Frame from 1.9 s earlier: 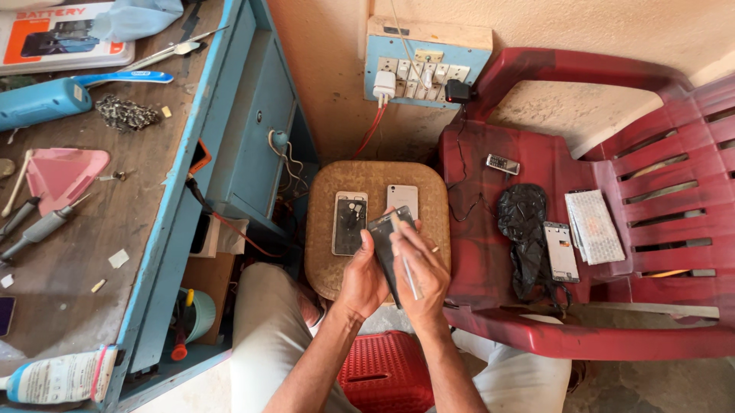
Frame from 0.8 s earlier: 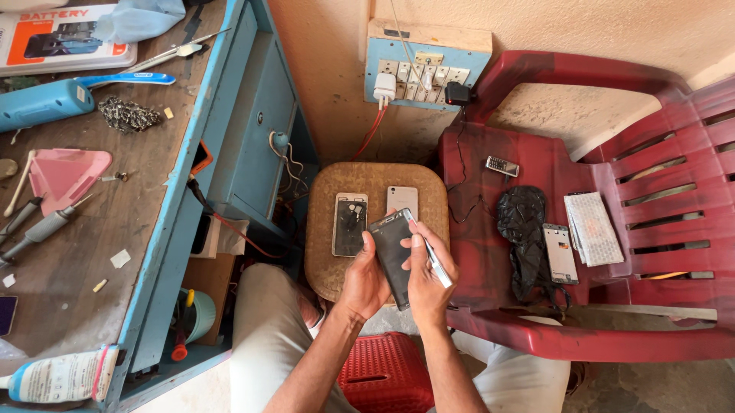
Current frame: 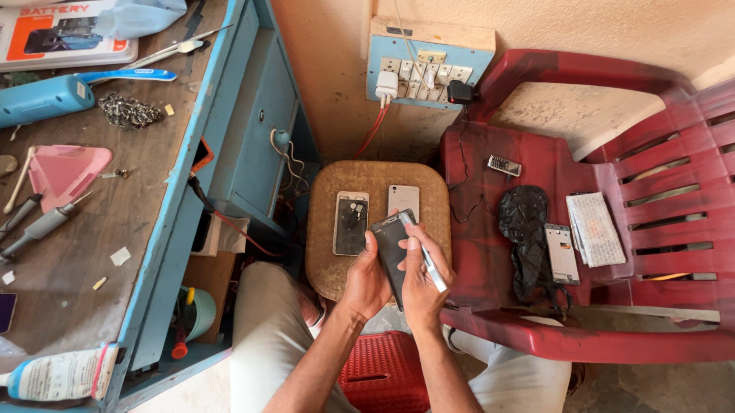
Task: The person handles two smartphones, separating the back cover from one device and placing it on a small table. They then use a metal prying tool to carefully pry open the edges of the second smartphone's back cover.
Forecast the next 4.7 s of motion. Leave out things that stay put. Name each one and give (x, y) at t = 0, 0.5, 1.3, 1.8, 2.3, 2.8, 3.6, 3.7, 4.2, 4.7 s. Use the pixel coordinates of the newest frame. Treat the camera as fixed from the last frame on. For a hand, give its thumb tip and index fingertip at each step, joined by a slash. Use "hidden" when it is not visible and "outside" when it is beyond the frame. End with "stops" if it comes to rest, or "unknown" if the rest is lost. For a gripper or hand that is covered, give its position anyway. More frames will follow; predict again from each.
metal prying tool: (428, 260) (426, 261) (427, 264) (428, 266) (413, 269) (409, 272) (410, 271) (403, 273) (425, 263) (418, 264)
right hand: (412, 242)/(413, 227) (410, 243)/(408, 225) (409, 244)/(410, 227) (410, 245)/(411, 227) (396, 248)/(395, 230) (390, 251)/(387, 234) (393, 251)/(391, 234) (384, 253)/(382, 239) (409, 245)/(410, 226) (408, 244)/(410, 228)

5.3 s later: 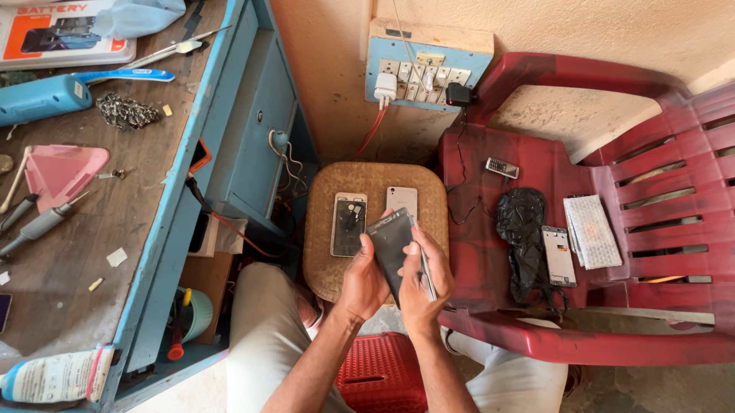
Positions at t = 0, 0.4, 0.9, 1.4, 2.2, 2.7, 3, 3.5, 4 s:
dark gray smartphone frame: (395, 252) (395, 247) (420, 249) (431, 248) (430, 254) (423, 258) (423, 257) (421, 256) (417, 263)
metal prying tool: (426, 271) (438, 255) (466, 270) (427, 289) (419, 295) (446, 287) (450, 286) (457, 283) (477, 282)
left hand: (360, 234)/(391, 211) (347, 231)/(377, 206) (386, 246)/(391, 243) (395, 257)/(405, 249) (394, 259)/(405, 253) (388, 258)/(398, 248) (388, 257)/(399, 248) (387, 256)/(399, 248) (386, 263)/(396, 247)
right hand: (413, 247)/(417, 230) (426, 241)/(429, 227) (452, 247)/(453, 230) (407, 273)/(408, 259) (403, 275)/(402, 261) (432, 266)/(430, 248) (433, 263)/(433, 247) (445, 260)/(445, 246) (462, 259)/(464, 248)

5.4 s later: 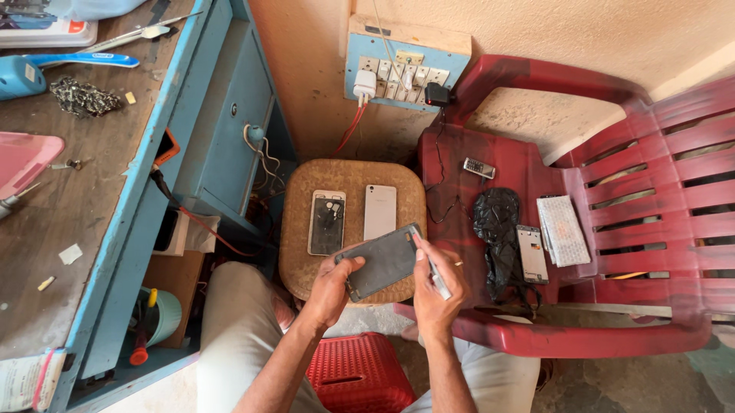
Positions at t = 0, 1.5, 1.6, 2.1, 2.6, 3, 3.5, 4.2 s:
dark gray smartphone frame: (380, 263) (380, 258) (380, 262) (385, 255) (388, 251) (389, 255) (407, 252) (409, 256)
metal prying tool: (434, 272) (401, 284) (418, 278) (402, 283) (388, 295) (386, 296) (399, 288) (396, 289)
left hand: (358, 261)/(371, 247) (356, 257)/(369, 248) (357, 258)/(368, 249) (361, 252)/(375, 251) (369, 262)/(376, 260) (362, 271)/(379, 243) (368, 269)/(382, 240) (372, 269)/(380, 243)
right hand: (422, 253)/(423, 239) (389, 265)/(390, 252) (399, 260)/(400, 243) (388, 264)/(388, 249) (373, 274)/(373, 266) (367, 281)/(368, 271) (381, 274)/(380, 261) (378, 275)/(378, 260)

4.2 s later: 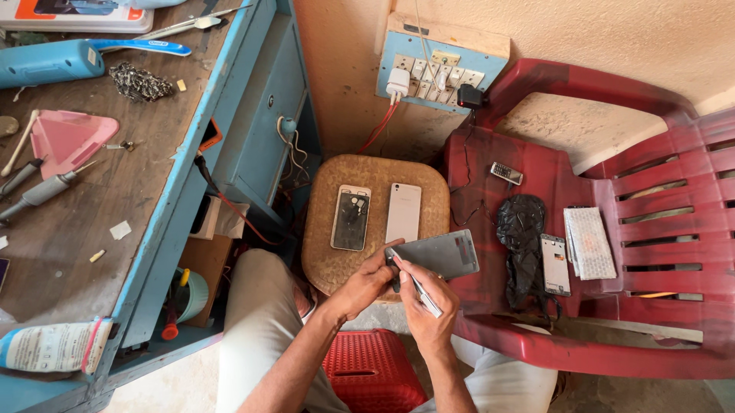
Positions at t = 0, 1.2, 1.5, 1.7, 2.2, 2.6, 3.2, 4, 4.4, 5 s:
metal prying tool: (420, 289) (419, 289) (415, 290) (431, 288) (440, 286) (450, 284) (413, 290) (414, 290) (414, 289) (407, 286)
left hand: (394, 268)/(403, 243) (392, 265)/(399, 240) (391, 265)/(400, 239) (391, 267)/(399, 241) (392, 269)/(402, 243) (390, 268)/(401, 243) (389, 265)/(398, 240) (391, 267)/(398, 241) (390, 264)/(396, 239) (389, 259)/(391, 233)
right hand: (403, 274)/(404, 260) (407, 273)/(407, 259) (403, 273)/(403, 257) (416, 269)/(417, 253) (424, 267)/(426, 251) (436, 263)/(437, 249) (399, 276)/(398, 263) (401, 274)/(403, 260) (400, 274)/(401, 260) (392, 269)/(391, 257)

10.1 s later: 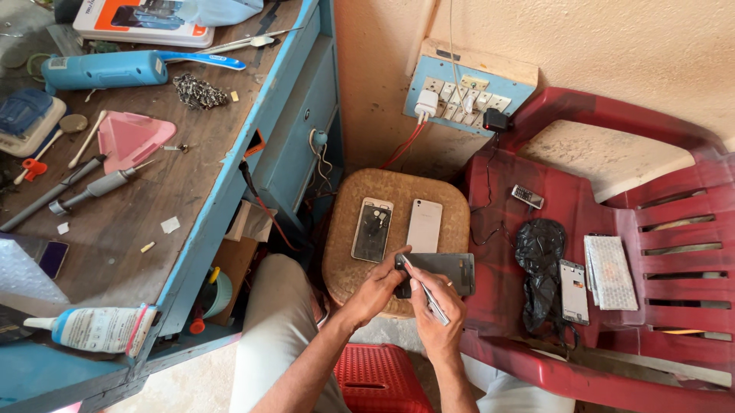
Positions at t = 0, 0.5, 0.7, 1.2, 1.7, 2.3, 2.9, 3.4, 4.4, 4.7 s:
right hand: (415, 281)/(414, 267) (415, 280)/(416, 266) (414, 282)/(413, 267) (416, 283)/(415, 268) (424, 281)/(423, 266) (427, 277)/(429, 262) (410, 281)/(412, 268) stops

